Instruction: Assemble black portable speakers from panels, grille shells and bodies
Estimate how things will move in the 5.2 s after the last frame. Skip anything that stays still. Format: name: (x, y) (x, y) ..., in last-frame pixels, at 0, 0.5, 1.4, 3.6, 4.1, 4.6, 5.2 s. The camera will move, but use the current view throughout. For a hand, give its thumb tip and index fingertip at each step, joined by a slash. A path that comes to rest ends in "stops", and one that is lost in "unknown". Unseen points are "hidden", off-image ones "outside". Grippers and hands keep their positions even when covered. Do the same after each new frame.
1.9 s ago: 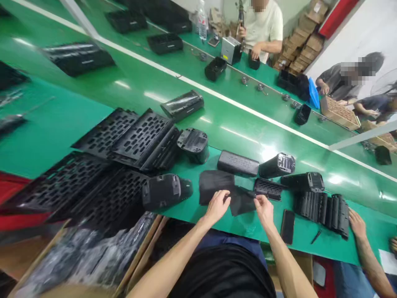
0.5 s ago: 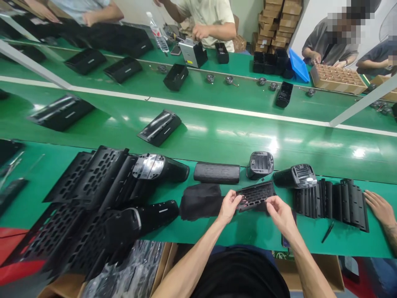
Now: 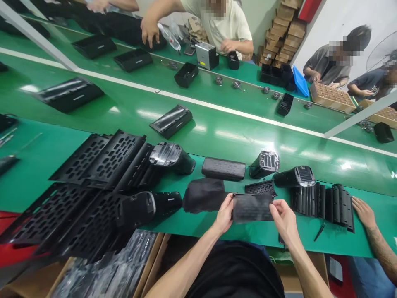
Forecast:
black speaker body: (295, 177) (295, 177) (295, 177) (308, 233) (299, 236) (279, 235) (263, 227)
black perforated grille shell: (252, 208) (252, 217) (253, 218) (243, 211) (225, 221) (244, 218) (241, 219)
black mesh fabric sheet: (252, 209) (252, 219) (252, 220) (244, 211) (226, 220) (245, 216) hidden
left hand: (237, 198)/(238, 198) (236, 205)/(239, 203) (236, 207)/(239, 199) (229, 206)/(242, 202) (210, 202)/(245, 201) (236, 220)/(252, 203) (246, 223)/(262, 200)

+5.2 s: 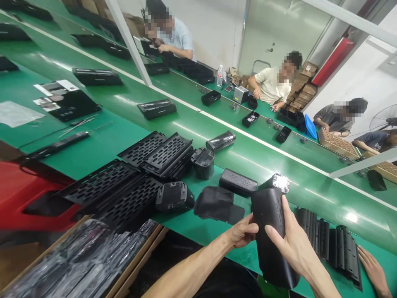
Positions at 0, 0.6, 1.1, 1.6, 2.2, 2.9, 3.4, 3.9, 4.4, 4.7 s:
black speaker body: (273, 236) (269, 206) (277, 213) (266, 209) (258, 226) (257, 231) (255, 237) (247, 245) (251, 250) (302, 249)
black perforated grille shell: (255, 225) hidden hidden hidden hidden hidden hidden (244, 255) (249, 260) (302, 251)
left hand: (259, 229)/(272, 215) (258, 208)/(264, 195) (256, 203)/(263, 165) (259, 207)/(269, 211) (250, 238)/(252, 197) (243, 219)/(245, 200) (242, 223)/(241, 205) (240, 223)/(240, 220) (243, 230)/(244, 217) (254, 217)/(252, 215)
right hand: (270, 224)/(284, 195) (272, 242)/(310, 220) (284, 243)/(309, 222) unknown

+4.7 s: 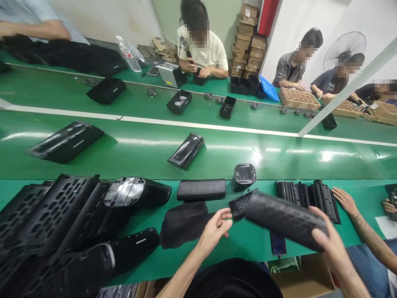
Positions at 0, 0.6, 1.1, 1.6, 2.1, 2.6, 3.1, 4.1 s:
black speaker body: (287, 221) (281, 177) (278, 154) stops
black perforated grille shell: (287, 223) (282, 177) (279, 153) stops
black perforated grille shell: (241, 205) (241, 205) (241, 205) (241, 205) (241, 205) (247, 202) (245, 203) (238, 225)
black mesh fabric sheet: hidden (215, 220) (218, 220) (220, 218) (221, 227) (246, 202) (244, 202) (239, 227)
left hand: (229, 219)/(230, 213) (214, 224)/(214, 228) (215, 223)/(215, 226) (217, 224)/(217, 226) (217, 220)/(219, 217) (233, 207)/(232, 205) (230, 206)/(231, 203) (225, 217)/(222, 217)

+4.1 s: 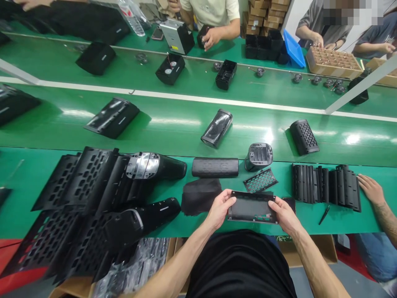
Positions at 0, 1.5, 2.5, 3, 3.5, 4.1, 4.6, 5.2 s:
black speaker body: (259, 156) (259, 156) (259, 156) (268, 146) (281, 195) (253, 210) (260, 209) (254, 173)
black perforated grille shell: (252, 207) (253, 212) (233, 213) (215, 199) (235, 197) (237, 206) (233, 187) (227, 164)
black mesh fabric sheet: (252, 207) (253, 214) (233, 213) (215, 199) (236, 196) hidden hidden hidden
left hand: (238, 197)/(235, 196) (232, 205)/(236, 191) (224, 190)/(243, 211) (194, 189)/(233, 182) (218, 196)/(245, 181) (230, 204)/(249, 179) (243, 202)/(258, 178) (233, 185)/(247, 159)
right hand: (267, 202)/(264, 200) (274, 204)/(270, 207) (264, 178)/(272, 160) (270, 149)/(273, 142) (286, 178)/(293, 149) (250, 194)/(264, 153) (257, 192)/(266, 153) (267, 204)/(312, 173)

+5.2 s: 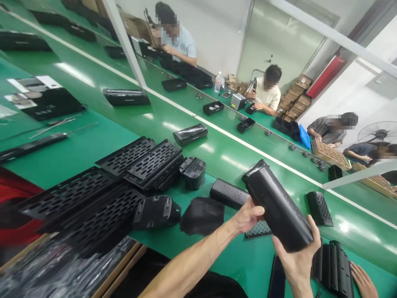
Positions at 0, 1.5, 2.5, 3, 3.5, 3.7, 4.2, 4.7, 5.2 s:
black speaker body: (278, 207) (290, 229) (278, 226) (270, 235) (268, 238) (270, 237) (273, 236) (291, 212) (302, 199)
black perforated grille shell: (256, 195) hidden hidden (268, 246) (268, 241) (271, 236) (274, 234) (293, 212) (303, 199)
left hand: (262, 210)/(270, 197) (264, 216)/(264, 190) (251, 212)/(251, 192) (247, 223)/(245, 203) (248, 222)/(245, 203) (245, 227)/(244, 205) (251, 230)/(249, 202) (208, 228)/(206, 233) (209, 230)/(208, 235)
right hand: (277, 240)/(315, 223) (280, 241)/(305, 209) (288, 245)/(294, 226) (285, 248)/(287, 234) (286, 247)/(281, 237) (281, 257)/(283, 239) (283, 263)/(281, 246) unknown

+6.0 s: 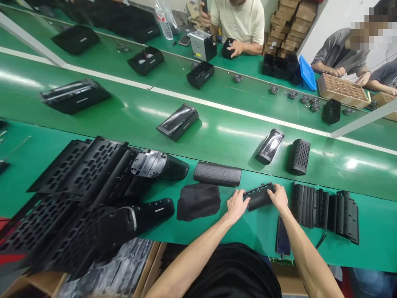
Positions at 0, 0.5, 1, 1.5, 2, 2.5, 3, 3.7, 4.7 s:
black perforated grille shell: (259, 196) (255, 208) (255, 226) (257, 229) (261, 227) (260, 223) (260, 226) (227, 175) (198, 203)
black mesh fabric sheet: (259, 199) (253, 209) (250, 217) (252, 219) (254, 219) (252, 217) (254, 221) (227, 196) (228, 191)
left hand: (247, 199)/(246, 195) (242, 201)/(239, 199) (235, 201)/(234, 201) (232, 217)/(236, 195) (233, 216)/(238, 194) (232, 210)/(236, 193) (227, 190)/(237, 204) (215, 176)/(240, 184) (210, 179)/(238, 178)
right hand: (268, 189)/(271, 185) (267, 201)/(272, 204) (270, 209)/(275, 215) (273, 211)/(275, 215) (278, 212)/(278, 214) (276, 213)/(276, 212) (277, 206)/(271, 208) unknown

